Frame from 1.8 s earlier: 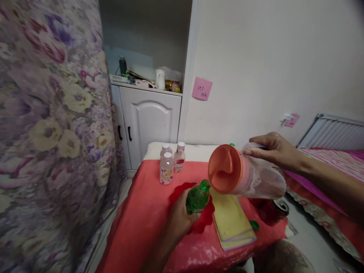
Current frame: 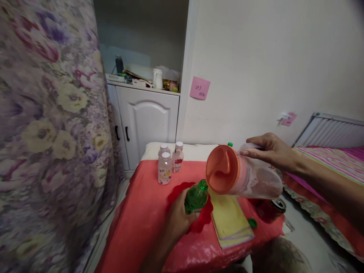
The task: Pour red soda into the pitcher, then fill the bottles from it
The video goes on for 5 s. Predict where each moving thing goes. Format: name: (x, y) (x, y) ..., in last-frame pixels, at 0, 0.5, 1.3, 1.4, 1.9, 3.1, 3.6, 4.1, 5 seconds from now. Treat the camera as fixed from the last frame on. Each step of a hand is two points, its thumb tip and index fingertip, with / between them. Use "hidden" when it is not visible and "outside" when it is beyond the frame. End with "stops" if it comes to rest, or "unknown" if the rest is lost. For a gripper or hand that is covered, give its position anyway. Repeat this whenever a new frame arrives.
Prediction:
clear pitcher with orange lid: (244, 175) (240, 178) (237, 182) (236, 181) (235, 185) (230, 192) stops
green bottle cap: (252, 223) (252, 223) (252, 223) (252, 223) (252, 223) (254, 219) (229, 216) (207, 177) (202, 182)
left hand: (199, 213)/(197, 187) (199, 212)/(198, 189) (201, 207)/(194, 187) (200, 205)/(192, 187) (201, 206)/(192, 186) (200, 202)/(190, 184) (202, 209)/(195, 190) (200, 213)/(196, 188) (199, 215)/(196, 187)
right hand: (240, 153)/(258, 159) (243, 155)/(255, 163) (262, 172)/(267, 188) (262, 174)/(264, 189) (260, 183)/(259, 193) (255, 223)/(253, 218) (229, 224)/(225, 210) (209, 184)/(200, 175) (205, 185)/(199, 190)

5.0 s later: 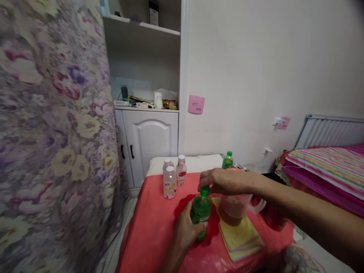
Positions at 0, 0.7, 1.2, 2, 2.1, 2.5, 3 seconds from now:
green bottle cap: (205, 190) (205, 189) (204, 189) (203, 187) (202, 187) (204, 187) (202, 182)
right hand: (208, 193)/(203, 198) (208, 194)/(199, 187) (207, 194)/(201, 188) (205, 193)/(198, 186) (205, 194)/(198, 189) (203, 200)/(198, 191) (203, 195)/(198, 189)

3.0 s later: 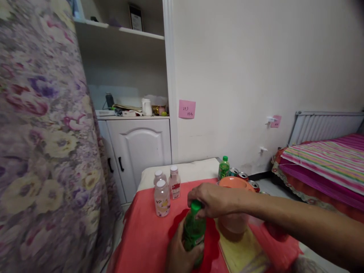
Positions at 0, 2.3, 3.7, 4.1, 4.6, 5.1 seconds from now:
green plastic bottle: (194, 231) (213, 171) stops
green bottle cap: (196, 205) hidden (214, 157) stops
clear bottle with red label: (175, 183) (175, 183) (193, 227) (205, 236) (208, 235) (208, 237)
white bottle cap: (174, 168) (174, 168) (204, 217) (227, 232) (231, 232) (231, 237)
left hand: (200, 244)/(190, 216) (192, 241)/(189, 228) (195, 240)/(182, 212) (199, 246)/(194, 222) (195, 251)/(197, 223) (200, 249)/(198, 222)
right hand: (198, 218)/(193, 210) (203, 160)/(200, 156) (208, 223)/(196, 216) (230, 247)/(226, 222) (227, 239)/(224, 224) (231, 253)/(221, 226)

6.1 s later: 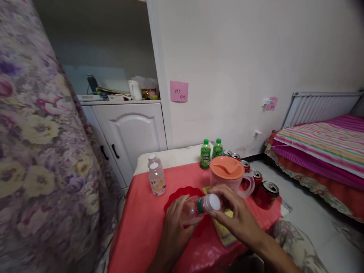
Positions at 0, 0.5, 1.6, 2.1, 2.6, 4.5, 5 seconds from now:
clear pitcher with orange lid: (226, 179) (226, 179) (226, 179) (226, 179) (226, 179) (222, 178) (220, 194)
clear bottle with red label: (196, 209) (196, 209) (186, 202) (187, 200) (185, 200) (182, 204) (182, 208)
white bottle cap: (213, 202) (213, 202) (264, 215) (256, 214) (255, 213) (253, 220) (253, 220)
left hand: (194, 219)/(189, 198) (194, 219)/(189, 198) (193, 211)/(182, 194) (193, 209)/(181, 193) (192, 209)/(180, 193) (187, 214)/(179, 195) (187, 219)/(181, 196)
right hand: (211, 212)/(209, 195) (212, 211)/(208, 196) (261, 216)/(260, 212) (256, 217)/(254, 211) (258, 219)/(256, 211) (244, 162)/(247, 173) (233, 159)/(245, 172)

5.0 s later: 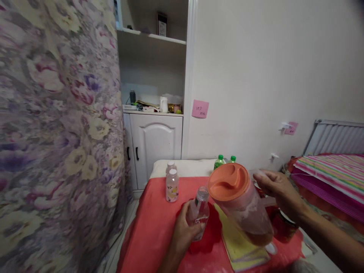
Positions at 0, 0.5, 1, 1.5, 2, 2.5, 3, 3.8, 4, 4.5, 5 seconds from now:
clear pitcher with orange lid: (240, 202) (244, 197) (246, 192) (245, 191) (246, 189) (246, 187) (247, 186) (249, 183) stops
right hand: (253, 174)/(264, 188) (247, 170)/(260, 182) (243, 167)/(253, 176) (237, 166)/(247, 174) (235, 166)/(249, 172) (232, 165)/(246, 170) (234, 164)/(251, 167) (235, 162)/(253, 165) stops

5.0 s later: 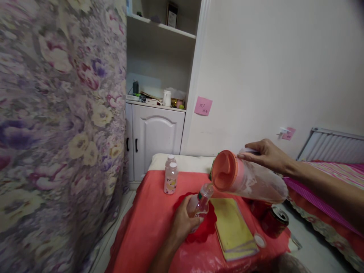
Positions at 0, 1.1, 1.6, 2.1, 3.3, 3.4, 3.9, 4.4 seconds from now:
clear pitcher with orange lid: (249, 178) (248, 178) (248, 179) (248, 178) (244, 182) (241, 185) (235, 194) (236, 193)
left hand: (201, 219)/(199, 199) (201, 220)/(199, 199) (201, 220)/(198, 199) (201, 220)/(199, 199) (201, 219)/(198, 199) (201, 218)/(198, 198) (201, 213)/(195, 194) (201, 211)/(193, 193)
right hand: (239, 157)/(255, 161) (236, 156)/(255, 160) (236, 156)/(254, 160) (236, 157)/(254, 160) (238, 159)/(252, 165) (240, 160)/(253, 168) (252, 170)/(262, 185) (260, 188)/(262, 200)

